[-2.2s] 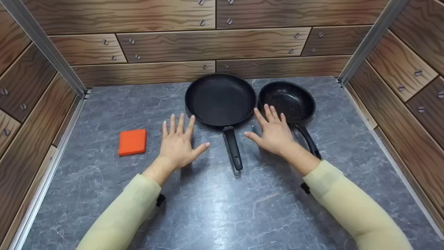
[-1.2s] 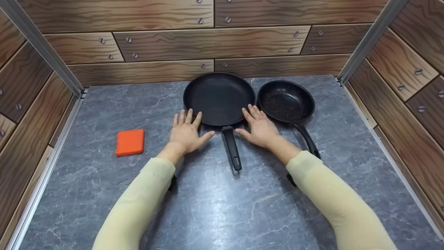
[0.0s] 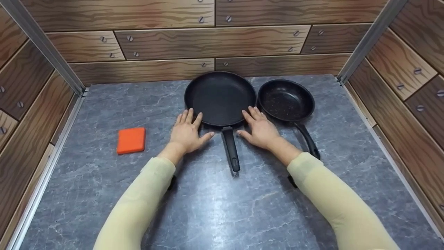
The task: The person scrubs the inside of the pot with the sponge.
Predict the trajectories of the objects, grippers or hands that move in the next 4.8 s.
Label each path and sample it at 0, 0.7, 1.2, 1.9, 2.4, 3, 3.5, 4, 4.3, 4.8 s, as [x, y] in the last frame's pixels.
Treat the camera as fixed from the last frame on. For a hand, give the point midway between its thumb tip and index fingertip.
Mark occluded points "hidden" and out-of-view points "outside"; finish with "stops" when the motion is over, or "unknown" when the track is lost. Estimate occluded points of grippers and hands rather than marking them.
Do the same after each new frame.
large black frying pan: [220, 99] [221, 102] [221, 105] [222, 111] [223, 115] [224, 120] [224, 124] [224, 126] [225, 129] [225, 133]
right hand: [247, 125] [247, 128] [248, 132] [249, 138] [251, 143] [252, 149] [252, 154] [252, 158] [252, 162] [253, 166]

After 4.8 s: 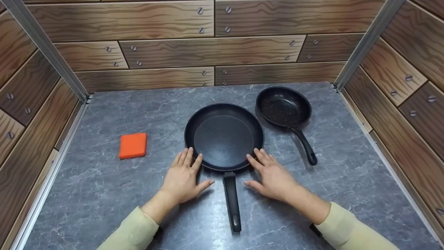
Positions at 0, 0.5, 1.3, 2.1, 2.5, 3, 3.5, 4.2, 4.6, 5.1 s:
left hand: [214, 169] [214, 169] [203, 158] [157, 138] [151, 140] [147, 144] [149, 146] [145, 149] [145, 149] [149, 147]

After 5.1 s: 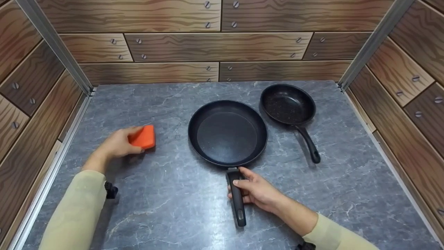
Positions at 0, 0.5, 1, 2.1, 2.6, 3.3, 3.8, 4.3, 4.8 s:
orange sponge: [142, 138] [168, 130] [196, 137] [214, 153] [216, 154] [218, 155] [227, 157] [236, 158] [243, 156]
left hand: [153, 141] [178, 136] [205, 141] [223, 157] [226, 158] [228, 159] [236, 161] [244, 161] [251, 159]

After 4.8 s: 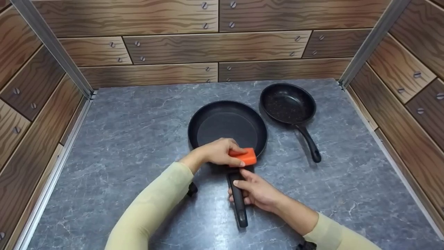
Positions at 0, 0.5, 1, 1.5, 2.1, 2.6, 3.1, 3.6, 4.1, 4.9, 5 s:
orange sponge: [243, 157] [249, 153] [254, 148] [256, 141] [257, 140] [256, 139] [255, 135] [254, 130] [251, 126] [246, 121] [245, 120]
left hand: [252, 160] [258, 156] [262, 150] [265, 143] [263, 144] [263, 145] [261, 142] [259, 138] [257, 133] [253, 128] [252, 128]

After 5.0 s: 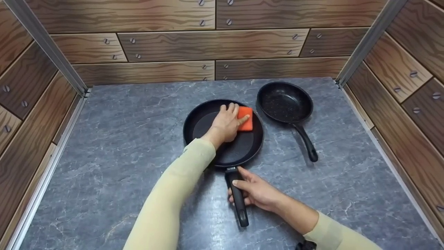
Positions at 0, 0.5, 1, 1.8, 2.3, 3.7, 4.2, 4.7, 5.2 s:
orange sponge: [242, 119] [236, 114] [227, 110] [218, 110] [214, 110] [201, 115] [199, 117] [197, 119] [196, 123]
left hand: [249, 126] [244, 122] [235, 119] [225, 118] [222, 118] [211, 123] [208, 126] [206, 129] [204, 133]

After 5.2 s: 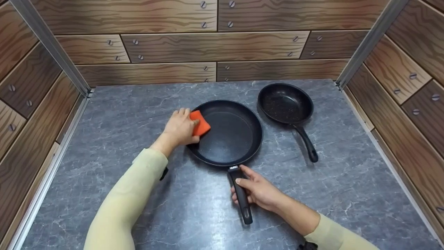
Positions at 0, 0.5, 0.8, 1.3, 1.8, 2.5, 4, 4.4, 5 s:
orange sponge: [198, 124] [197, 126] [197, 127] [197, 127] [197, 132] [197, 138] [205, 152] [208, 154] [214, 155]
left hand: [206, 134] [205, 135] [207, 135] [206, 138] [203, 143] [205, 147] [211, 157] [214, 159] [220, 161]

